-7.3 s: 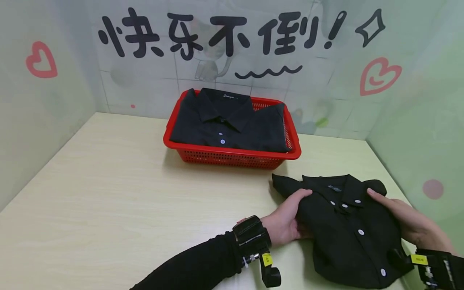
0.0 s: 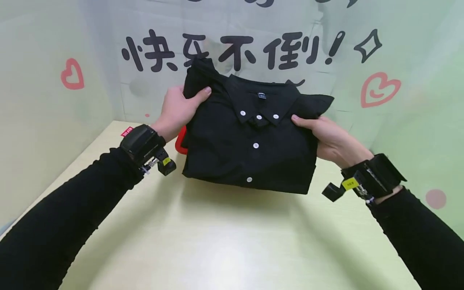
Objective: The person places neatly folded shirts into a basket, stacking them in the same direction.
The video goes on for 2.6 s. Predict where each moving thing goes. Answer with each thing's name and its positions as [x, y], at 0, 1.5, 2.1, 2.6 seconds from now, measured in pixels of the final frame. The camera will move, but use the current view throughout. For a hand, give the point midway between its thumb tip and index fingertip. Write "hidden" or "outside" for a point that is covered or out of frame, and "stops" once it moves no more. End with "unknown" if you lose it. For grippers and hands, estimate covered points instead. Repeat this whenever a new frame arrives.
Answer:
folded black shirt with white buttons: [254, 133] [237, 129] [240, 134] [240, 134]
left hand: [206, 97] [199, 109] [201, 116] [199, 110]
right hand: [284, 119] [266, 120] [272, 128] [272, 126]

